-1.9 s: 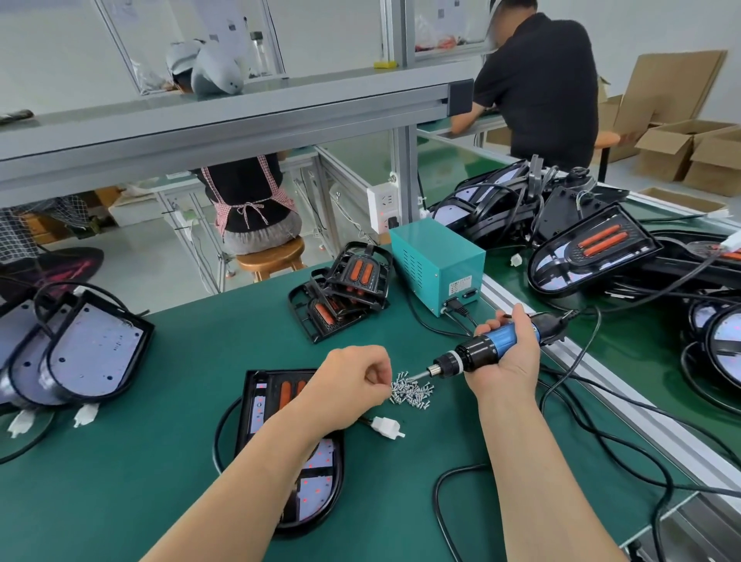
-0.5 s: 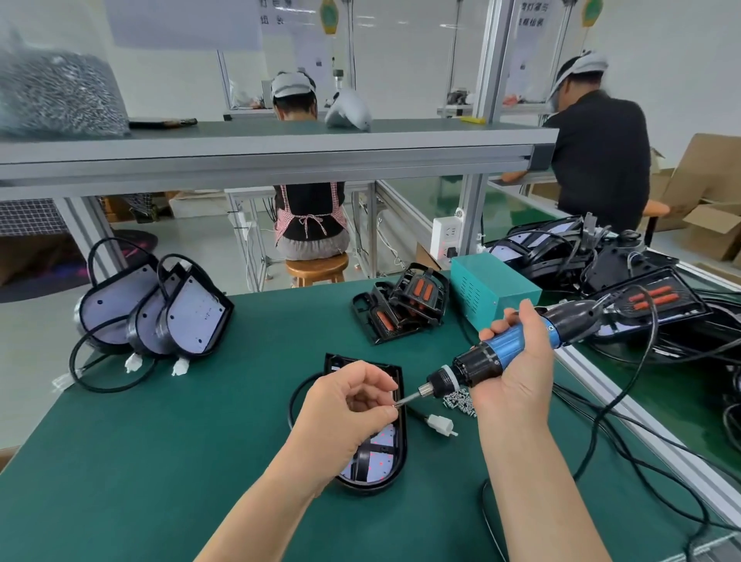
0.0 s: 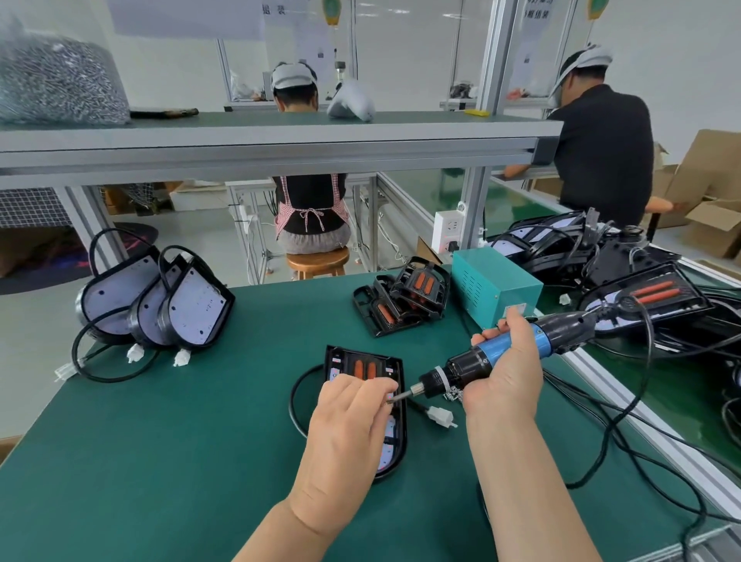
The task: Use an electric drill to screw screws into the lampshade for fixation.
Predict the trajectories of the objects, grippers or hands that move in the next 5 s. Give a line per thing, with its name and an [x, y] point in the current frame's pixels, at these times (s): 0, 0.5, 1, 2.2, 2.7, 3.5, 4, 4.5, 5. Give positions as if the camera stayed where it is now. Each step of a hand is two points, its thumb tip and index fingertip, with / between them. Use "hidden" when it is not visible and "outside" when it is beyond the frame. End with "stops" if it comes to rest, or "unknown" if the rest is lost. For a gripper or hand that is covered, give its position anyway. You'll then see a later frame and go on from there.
blue and black electric screwdriver: [498, 352] [476, 331] [462, 332] [432, 326] [445, 324] [460, 329] [496, 323] [532, 345] [546, 359]
small silver screw: [390, 399] [398, 419] [392, 427] hidden hidden hidden hidden hidden hidden
left hand: [382, 404]/[391, 385] [372, 390]/[335, 395] [376, 390]/[343, 389] [375, 391]/[349, 392] [377, 392]/[351, 390] [374, 391]/[344, 393] [364, 375]/[323, 364] [445, 371]/[428, 396] [428, 359]/[434, 351]
right hand: [502, 306]/[500, 322] [459, 298]/[469, 309] [440, 301]/[450, 314] [393, 323]/[403, 326] [412, 309]/[418, 313] [427, 313]/[440, 321] [480, 288]/[489, 299] [533, 308]/[537, 320] [557, 323]/[553, 333]

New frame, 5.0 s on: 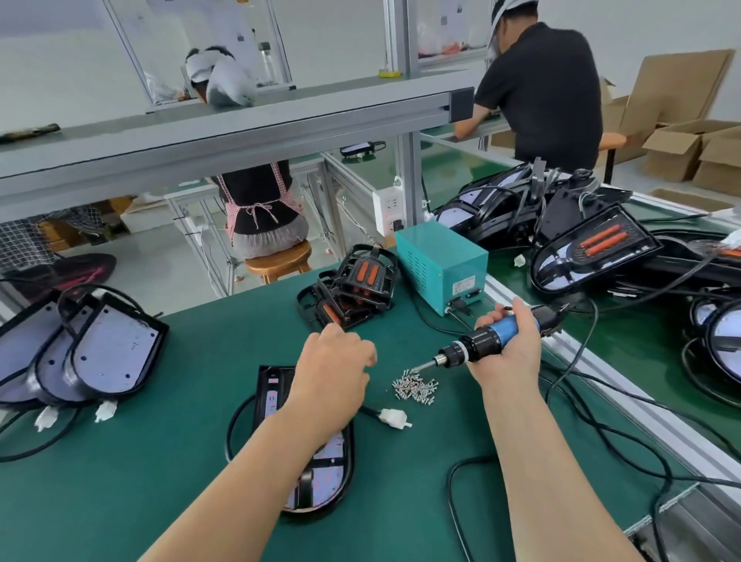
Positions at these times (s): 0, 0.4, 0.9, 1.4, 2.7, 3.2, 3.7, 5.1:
blue and black electric screwdriver: [498, 335] [506, 336] [505, 337] [505, 336] [439, 334] [430, 345] [426, 356] [299, 331]
small silver screw: hidden hidden hidden hidden [296, 434] [286, 443] [280, 448] [254, 474]
left hand: [370, 361]/[378, 351] [396, 377]/[390, 380] [400, 397]/[387, 392] [395, 371]/[403, 376] [299, 440]/[315, 429] [290, 458]/[302, 444] [290, 455]/[274, 430] [283, 400]/[250, 436]
right hand: [504, 294]/[501, 305] [522, 295]/[515, 309] [517, 296]/[510, 308] [520, 295]/[511, 309] [448, 269]/[445, 291] [435, 282]/[429, 302] [423, 301]/[422, 322] [257, 317]/[272, 322]

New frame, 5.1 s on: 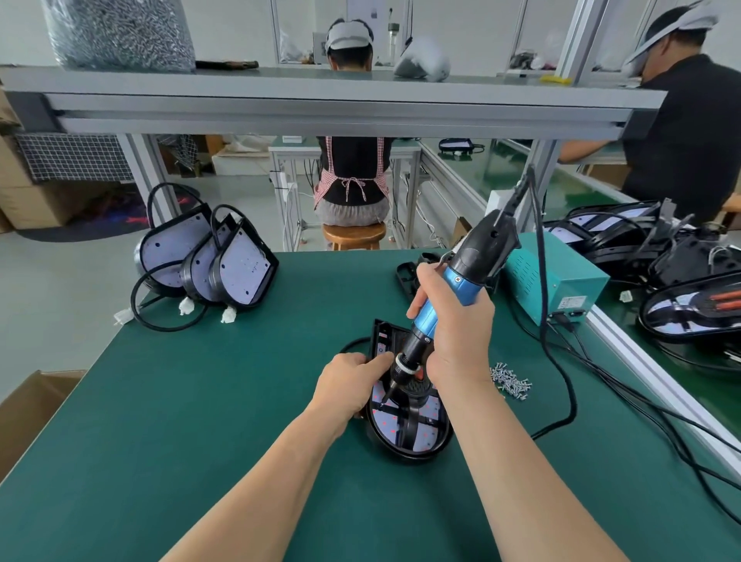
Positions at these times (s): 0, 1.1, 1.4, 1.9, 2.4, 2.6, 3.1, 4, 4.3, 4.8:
blue and black electric screwdriver: [452, 292] [454, 293] [457, 299] [469, 300] [501, 314] [502, 314] [557, 327] [649, 374] [645, 380] [639, 382]
left hand: [389, 352]/[357, 373] [394, 359]/[367, 375] [398, 357]/[362, 376] [371, 357]/[368, 392] [371, 363]/[376, 355] [395, 397]/[403, 388] [436, 375]/[429, 389] [514, 381]/[487, 380] [493, 383]/[493, 381] [501, 377]/[506, 381]
right hand: [418, 270]/[428, 278] [416, 275]/[427, 277] [421, 279]/[430, 282] [441, 279]/[453, 286] [481, 278]/[493, 290] [484, 279]/[497, 292] [546, 289]/[549, 298] [674, 340]/[667, 350] [668, 345]/[659, 352] [664, 347]/[655, 353]

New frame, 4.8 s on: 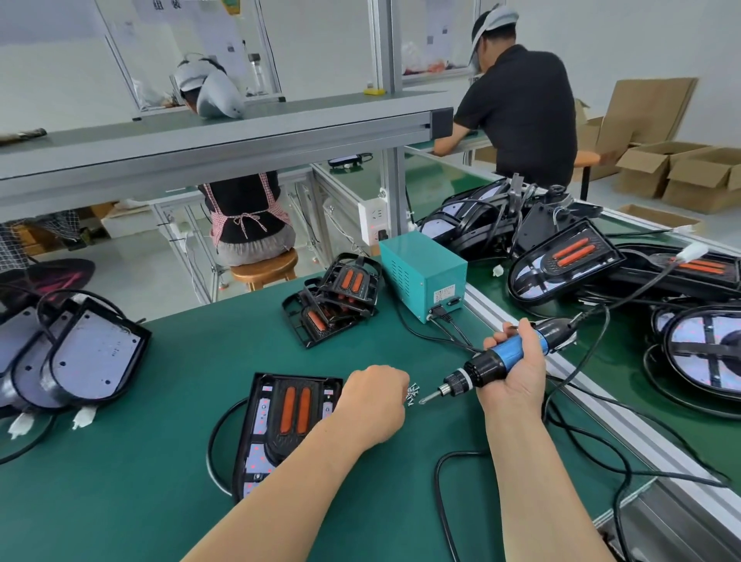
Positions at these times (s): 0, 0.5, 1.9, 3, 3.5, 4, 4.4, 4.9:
blue and black electric screwdriver: [505, 356] [487, 334] [388, 308] [328, 285] [324, 285] [304, 283] [294, 287] [277, 291]
small silver screw: hidden [377, 396] [274, 402] [268, 384] [262, 387] [255, 387] hidden hidden
left hand: [387, 390]/[395, 391] [377, 407]/[373, 394] [283, 414]/[264, 384] [299, 409]/[285, 415] stops
right hand: [514, 317]/[510, 324] [492, 294]/[491, 306] [380, 269]/[390, 274] [308, 265]/[319, 268] [303, 265]/[314, 267] [274, 267]/[287, 267] [260, 279]/[273, 279] [240, 295]/[251, 291]

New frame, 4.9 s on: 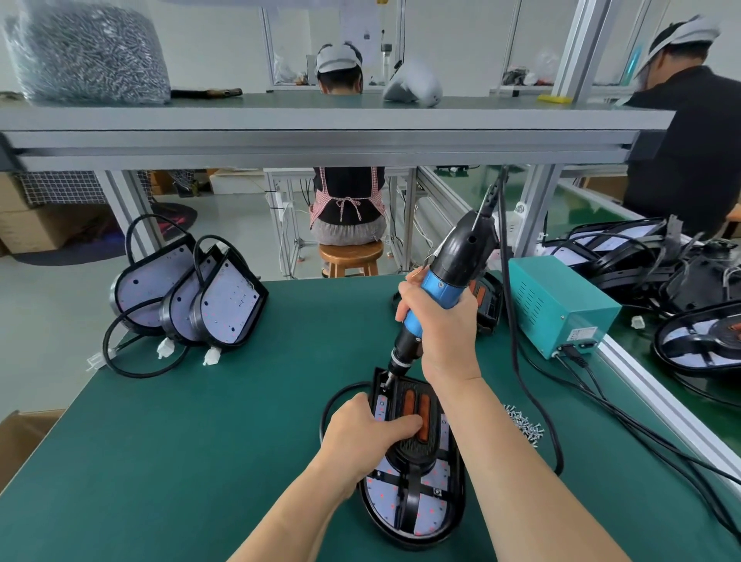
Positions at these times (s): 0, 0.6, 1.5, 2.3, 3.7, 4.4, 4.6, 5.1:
blue and black electric screwdriver: [440, 292] [502, 292] [627, 431] [618, 440] stops
left hand: [426, 417]/[394, 414] [426, 419]/[400, 414] [388, 375]/[378, 389] [560, 474]/[530, 475] [546, 482]/[533, 478] [572, 472]/[542, 473] [549, 460]/[558, 492] [553, 456]/[561, 497]
right hand: [401, 286]/[412, 285] [481, 260]/[492, 257] [626, 379]/[632, 391] [626, 393]/[620, 405] stops

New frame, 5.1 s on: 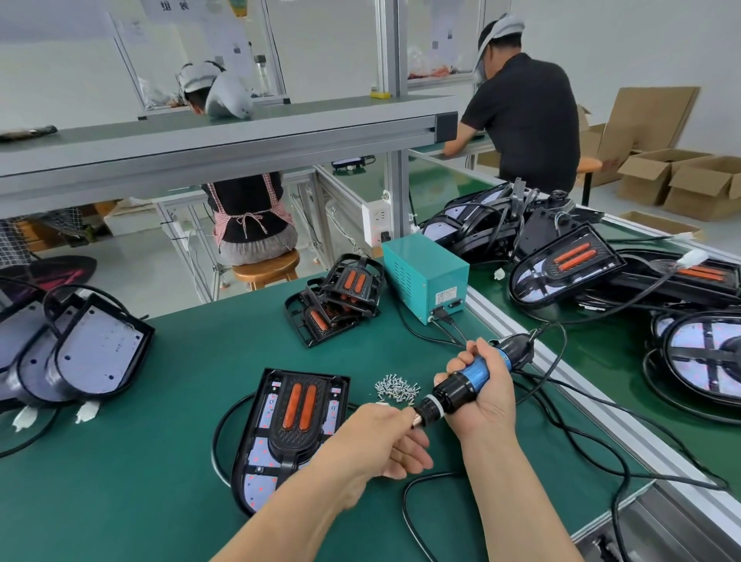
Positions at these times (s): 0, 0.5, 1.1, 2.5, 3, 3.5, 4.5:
left hand: [414, 407]/[422, 440] [414, 417]/[419, 444] [415, 410]/[421, 442] [407, 422]/[403, 427] [409, 413]/[406, 422] [398, 426]/[399, 448] [408, 418]/[393, 441]

